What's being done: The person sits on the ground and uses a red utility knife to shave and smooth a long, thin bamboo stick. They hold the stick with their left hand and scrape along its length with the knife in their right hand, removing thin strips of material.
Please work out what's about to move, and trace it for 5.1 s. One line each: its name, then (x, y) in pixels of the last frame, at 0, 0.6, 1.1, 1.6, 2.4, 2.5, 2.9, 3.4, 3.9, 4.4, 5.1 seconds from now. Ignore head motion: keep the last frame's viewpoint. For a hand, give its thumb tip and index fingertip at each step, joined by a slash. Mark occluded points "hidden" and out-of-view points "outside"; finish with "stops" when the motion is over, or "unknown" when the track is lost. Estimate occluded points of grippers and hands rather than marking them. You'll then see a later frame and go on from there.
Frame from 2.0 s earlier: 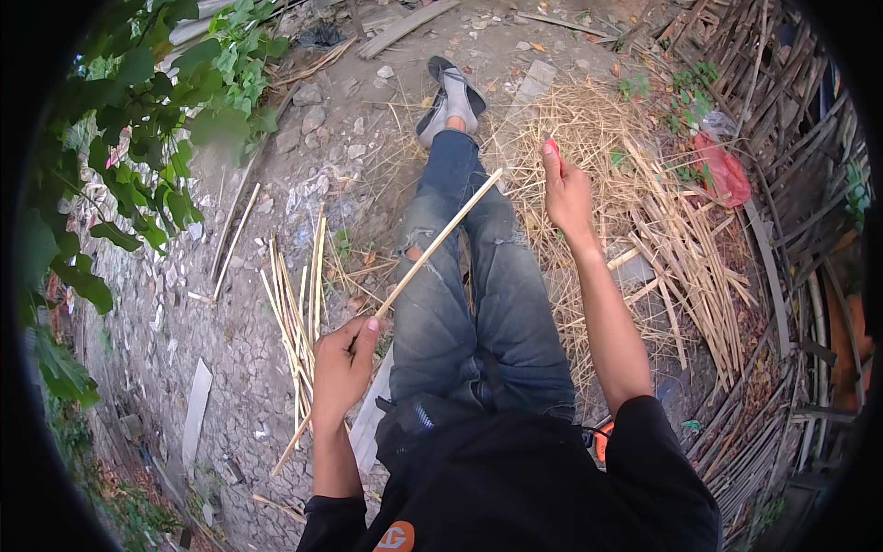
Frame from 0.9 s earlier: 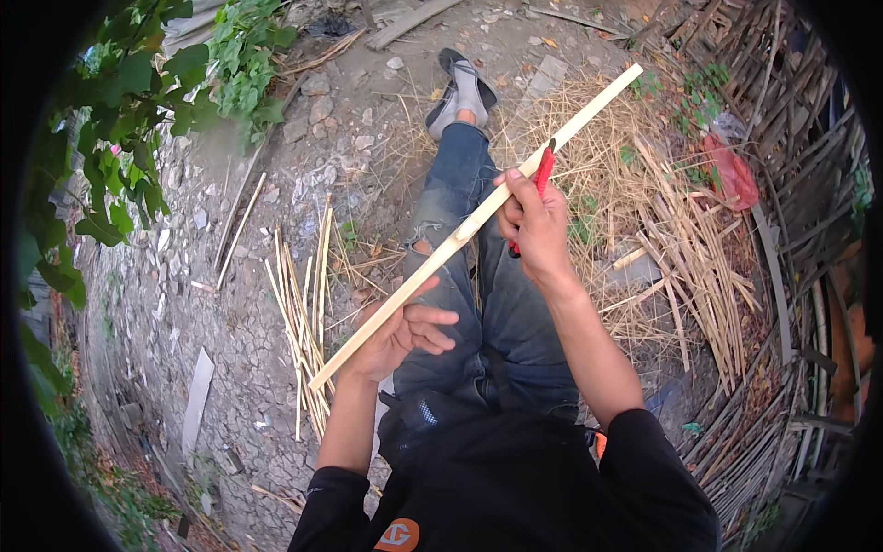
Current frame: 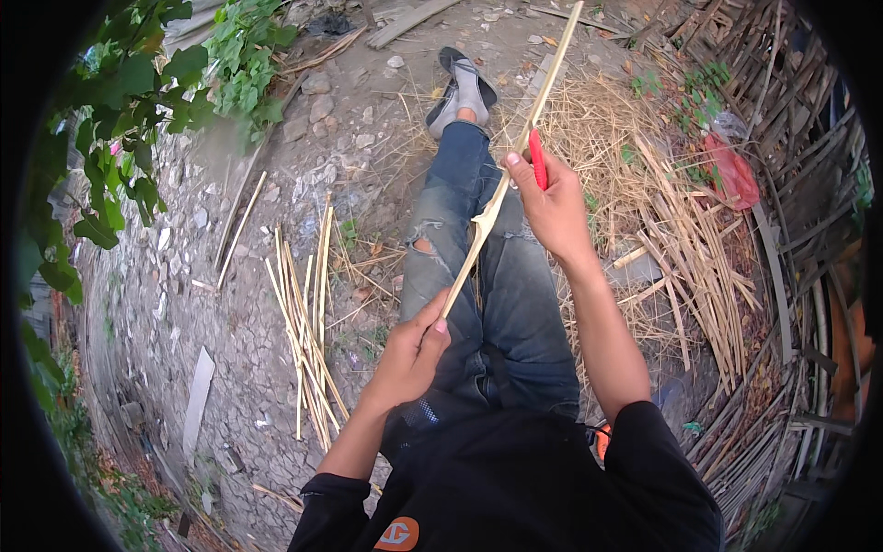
long thin bamboo stick: (487, 221) (458, 226) (451, 234) (446, 230) (450, 223) (439, 223) (470, 237) (481, 234) (474, 235) (498, 267) (471, 289)
red utility knife: (539, 168) (484, 257) (473, 259) (475, 250) (467, 232) (475, 236) (482, 246) (494, 216) (496, 222) (517, 251) (477, 273)
left hand: (442, 322)/(451, 283) (435, 322)/(437, 290) (428, 314)/(441, 293) (429, 320)/(434, 293) (410, 299)/(433, 283) (409, 296)/(427, 278) (422, 312)/(445, 296) (437, 322)/(455, 300) (441, 322)/(451, 294) (443, 337)/(459, 310) (459, 322)/(476, 299)
right hand: (510, 156)/(509, 178) (467, 259)/(493, 262) (456, 267)/(488, 260) (457, 256)/(485, 255) (458, 247)/(496, 232) (464, 258)/(499, 242) (464, 262)/(459, 240) (463, 243)/(464, 246) (462, 238)/(462, 234) (511, 252)/(490, 238) (491, 272)/(468, 263)

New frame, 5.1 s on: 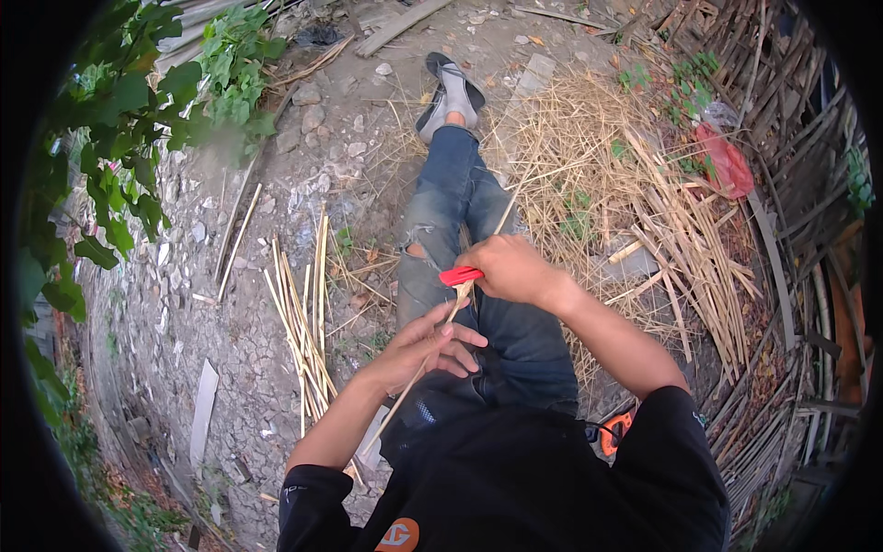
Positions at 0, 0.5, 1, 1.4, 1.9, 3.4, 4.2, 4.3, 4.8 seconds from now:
long thin bamboo stick: (462, 291) (431, 269) (434, 269) (427, 271) (432, 274) (427, 283) (418, 271) (422, 271) (362, 260)
red utility knife: (468, 275) (457, 306) (458, 290) (458, 295) (452, 297) (455, 298) (442, 288) (446, 290) (459, 288)
left hand: (451, 324)/(468, 300) (426, 307)/(434, 271) (446, 292)/(447, 287) (443, 294)/(447, 308) (444, 303)/(424, 323) (435, 301)/(437, 325) (415, 283)/(414, 298) (416, 282)/(413, 298) (359, 266)/(373, 279)
right hand: (482, 273)/(459, 265) (459, 319)/(466, 301) (465, 302)/(476, 290) (456, 311)/(466, 305) (444, 311)/(453, 303) (452, 305)/(470, 294) (458, 302)/(453, 273) (462, 304)/(456, 278) (467, 295)/(459, 287)

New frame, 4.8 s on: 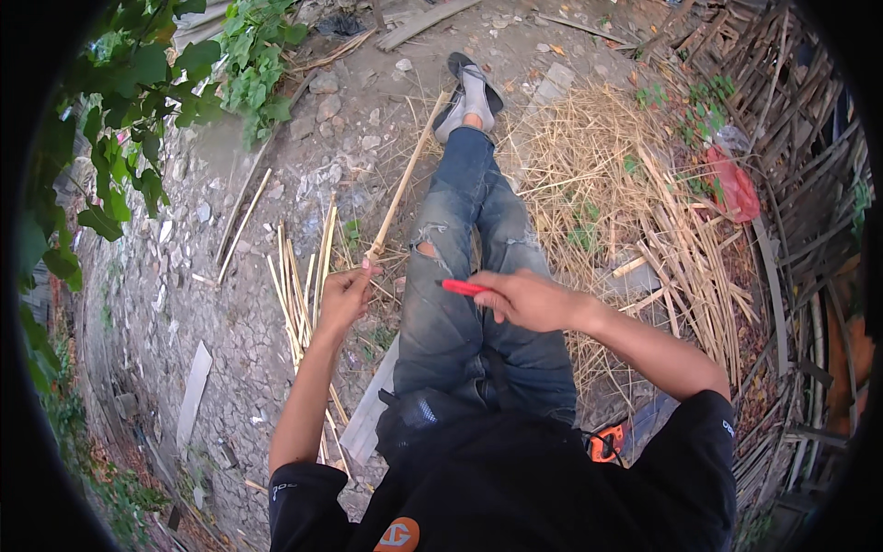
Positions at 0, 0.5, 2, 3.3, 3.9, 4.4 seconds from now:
long thin bamboo stick: (373, 254) (415, 259) (425, 253) stops
red utility knife: (470, 290) (483, 228) (478, 233) (464, 245) (467, 250) (455, 266)
left hand: (369, 260)/(382, 274) (406, 270)/(420, 284) (415, 264)/(434, 279) (414, 262)/(433, 277) (412, 264)/(433, 279) (433, 265)/(448, 277)
right hand: (478, 297)/(470, 289) (494, 240)/(479, 234) (489, 251)/(473, 238) (484, 266)/(462, 235) (482, 267)/(461, 237) (474, 283)/(450, 248)

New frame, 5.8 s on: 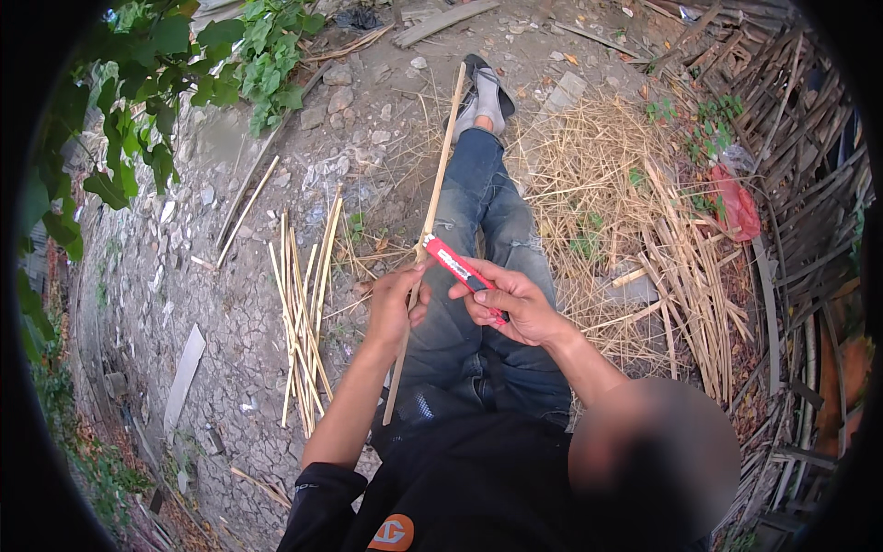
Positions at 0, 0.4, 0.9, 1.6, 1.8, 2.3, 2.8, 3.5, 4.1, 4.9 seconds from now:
long thin bamboo stick: (424, 248) (426, 249) (433, 253) (430, 258) (429, 259) (432, 257) (425, 254) (429, 263) stops
red utility knife: (462, 272) (465, 279) (466, 284) (460, 285) (458, 285) (458, 285) (451, 284) (450, 291) (459, 295) (457, 289)
left hand: (415, 265)/(432, 263) (408, 280)/(431, 263) (441, 277)/(444, 279) (448, 286)/(434, 287) (448, 290)/(434, 292) (450, 290)/(441, 287) (435, 282)/(429, 288) (449, 294)/(439, 302) (448, 298)/(440, 308) (445, 293)/(434, 289)
right hand: (479, 295)/(454, 260) (471, 295)/(463, 263) (463, 295)/(473, 279) (455, 298)/(466, 288) (456, 299)/(467, 288) (458, 297)/(468, 285) (443, 296)/(454, 289) (455, 301)/(449, 311) (454, 306)/(462, 302) (453, 299)/(466, 300)

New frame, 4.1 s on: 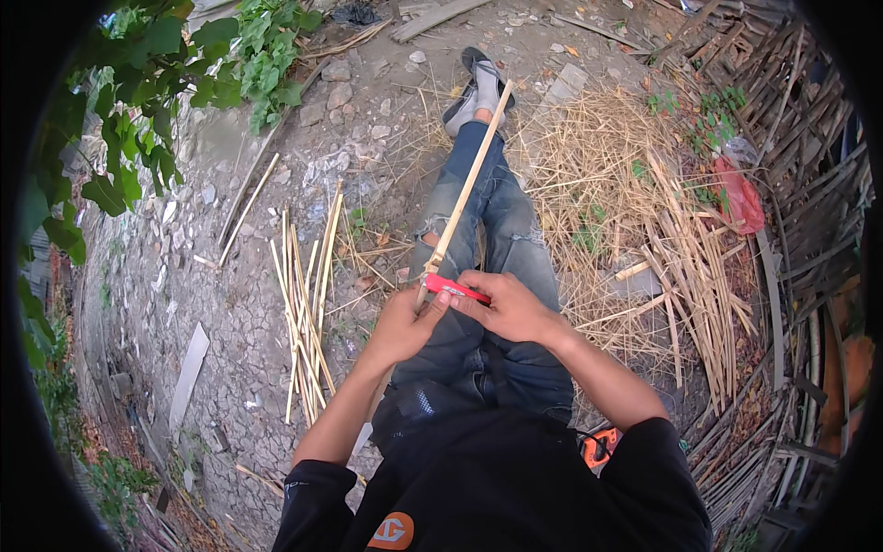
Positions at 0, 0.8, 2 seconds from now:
red utility knife: (459, 290) (457, 284) (441, 284)
left hand: (448, 293)/(440, 303) (445, 288)/(435, 284) (442, 285)/(436, 294)
right hand: (454, 301)/(462, 297) (453, 294)/(466, 295) (445, 292)/(438, 301)

